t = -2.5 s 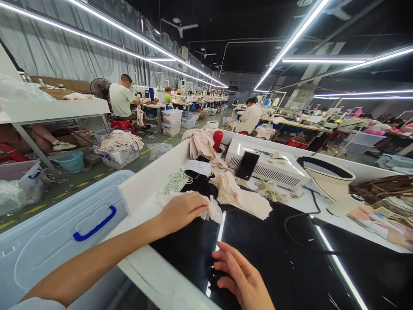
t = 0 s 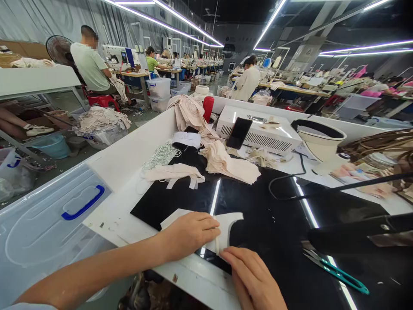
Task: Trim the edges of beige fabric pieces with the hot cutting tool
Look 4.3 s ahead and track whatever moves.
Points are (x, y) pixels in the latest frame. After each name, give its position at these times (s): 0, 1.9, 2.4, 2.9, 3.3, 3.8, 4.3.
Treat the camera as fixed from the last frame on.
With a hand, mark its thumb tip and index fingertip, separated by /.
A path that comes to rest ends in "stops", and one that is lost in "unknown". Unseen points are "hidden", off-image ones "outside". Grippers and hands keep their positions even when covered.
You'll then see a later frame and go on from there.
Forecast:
beige fabric piece: (210, 231) (202, 226) (206, 220) stops
black hot cutting tool: (361, 237) (373, 235) (365, 268) (337, 265) (334, 266) (336, 268) (335, 269)
left hand: (213, 236)/(222, 234) (233, 268)/(229, 267) (238, 252)/(236, 256) (236, 251)/(236, 256) (236, 251)/(235, 257) (240, 249)/(236, 251) (236, 248)/(237, 255)
right hand: (234, 267)/(220, 254) (358, 236)/(392, 213) (351, 270)/(356, 237) (307, 253)/(327, 240) (303, 254)/(326, 240) (303, 254)/(323, 241) (305, 257)/(324, 242)

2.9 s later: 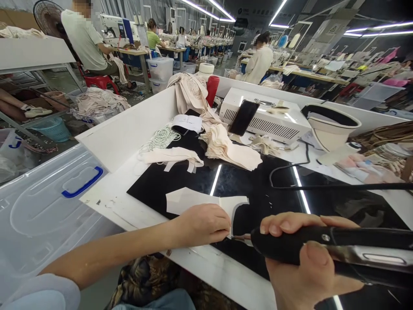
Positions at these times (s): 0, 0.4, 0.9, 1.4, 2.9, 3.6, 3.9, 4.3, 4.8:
beige fabric piece: (203, 203) (204, 203) (203, 202) (203, 202) (201, 202) (201, 202) (202, 202) (201, 204) (201, 213)
black hot cutting tool: (332, 246) (329, 247) (331, 248) (330, 250) (339, 246) (344, 245) (346, 246) (355, 256) (387, 249)
left hand: (229, 231)/(228, 236) (229, 232)/(227, 237) (233, 230)/(229, 231) (229, 229)/(229, 235) (222, 232)/(229, 236) (222, 232)/(228, 236) (218, 227)/(231, 232) (216, 232)/(226, 236) (216, 248)/(221, 250)
right hand: (302, 233)/(326, 222) (299, 234)/(324, 222) (298, 234)/(321, 223) (300, 237)/(323, 223) (294, 226)/(317, 219) (292, 225)/(309, 218) (291, 225)/(312, 216) (295, 234)/(322, 224) (315, 225)/(357, 224)

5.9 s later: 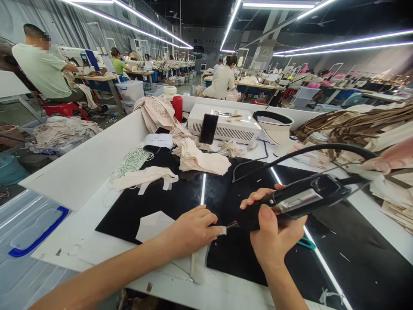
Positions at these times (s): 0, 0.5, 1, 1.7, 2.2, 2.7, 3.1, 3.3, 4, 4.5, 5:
black hot cutting tool: (299, 199) (298, 198) (298, 198) (302, 204) (305, 211) (302, 211) (303, 211) (304, 211) (297, 203) (295, 202) (284, 197)
left hand: (216, 233)/(221, 231) (215, 235)/(221, 231) (216, 233)/(223, 231) (215, 233)/(221, 230) (206, 235)/(210, 239) (197, 226)/(204, 231) (209, 235)/(214, 240) (206, 235)/(211, 241) (202, 236)/(214, 236) stops
right hand: (259, 201)/(279, 189) (259, 199)/(281, 187) (258, 199)/(279, 189) (261, 203)/(280, 194) (263, 207)/(284, 196) (264, 208)/(283, 196) (264, 208)/(285, 196) (263, 208)/(285, 196) (261, 202)/(281, 193) (257, 201)/(277, 193) (250, 198)/(268, 187)

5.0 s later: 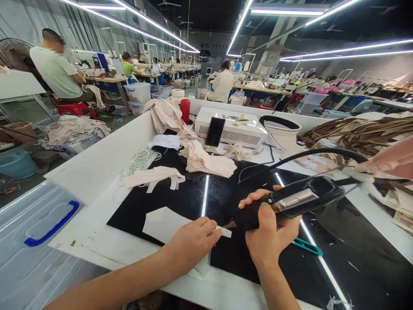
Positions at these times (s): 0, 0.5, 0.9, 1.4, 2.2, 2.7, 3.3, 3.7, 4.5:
black hot cutting tool: (292, 200) (292, 199) (296, 200) (292, 207) (301, 210) (313, 230) (299, 242) (285, 211) (277, 205)
left hand: (207, 236)/(219, 233) (208, 235)/(220, 233) (209, 236)/(220, 234) (209, 237)/(219, 239) (202, 231)/(215, 233) (193, 237)/(208, 239) (223, 272)/(217, 240) (221, 275)/(217, 240) (221, 275)/(217, 244)
right hand: (259, 199)/(276, 190) (259, 199)/(276, 190) (262, 199)/(280, 192) (258, 205)/(274, 195) (266, 208)/(284, 199) (270, 220)/(291, 210) (268, 232)/(291, 218) (255, 207)/(272, 195) (246, 203)/(261, 192)

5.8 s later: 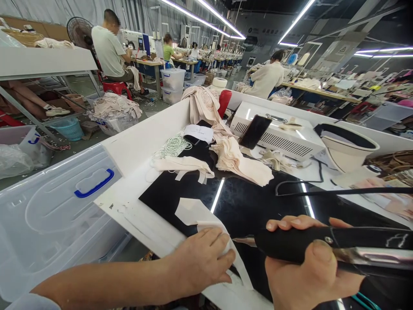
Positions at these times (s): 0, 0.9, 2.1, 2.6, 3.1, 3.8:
beige fabric piece: (210, 223) (218, 236) (223, 227) (227, 223) (226, 226) (230, 229)
black hot cutting tool: (334, 247) (358, 273) (398, 296) (402, 298) (389, 298) (373, 277)
left hand: (234, 285)/(232, 251) (207, 226)/(216, 231) (243, 258)/(244, 266) (235, 252)/(245, 253) (235, 258)/(244, 261) (230, 254)/(244, 260)
right hand: (306, 232)/(331, 221) (343, 259)/(364, 240) (362, 277)/(379, 258) (367, 281)/(386, 264) (368, 285)/(384, 265) (335, 257)/(362, 247)

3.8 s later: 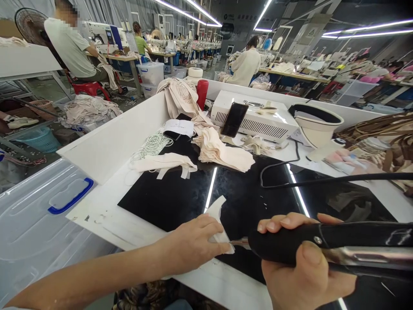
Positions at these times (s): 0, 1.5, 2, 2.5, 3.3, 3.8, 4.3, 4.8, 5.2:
beige fabric piece: (216, 220) (216, 233) (217, 233) (220, 239) (206, 247) stops
black hot cutting tool: (330, 245) (317, 247) (306, 234) (304, 228) (305, 234) (301, 229) (292, 218) (286, 208) (306, 213)
left hand: (216, 244)/(230, 248) (215, 258)/(221, 241) (216, 258)/(220, 242) (219, 271)/(221, 238) (208, 234)/(216, 230) (207, 240)/(215, 232) stops
right hand: (298, 233)/(322, 219) (291, 237)/(315, 219) (282, 224)/(303, 209) (277, 219)/(299, 205) (279, 224)/(302, 207) (280, 219)/(305, 204) (270, 209)/(294, 195) (265, 198)/(289, 188) (284, 204)/(306, 190)

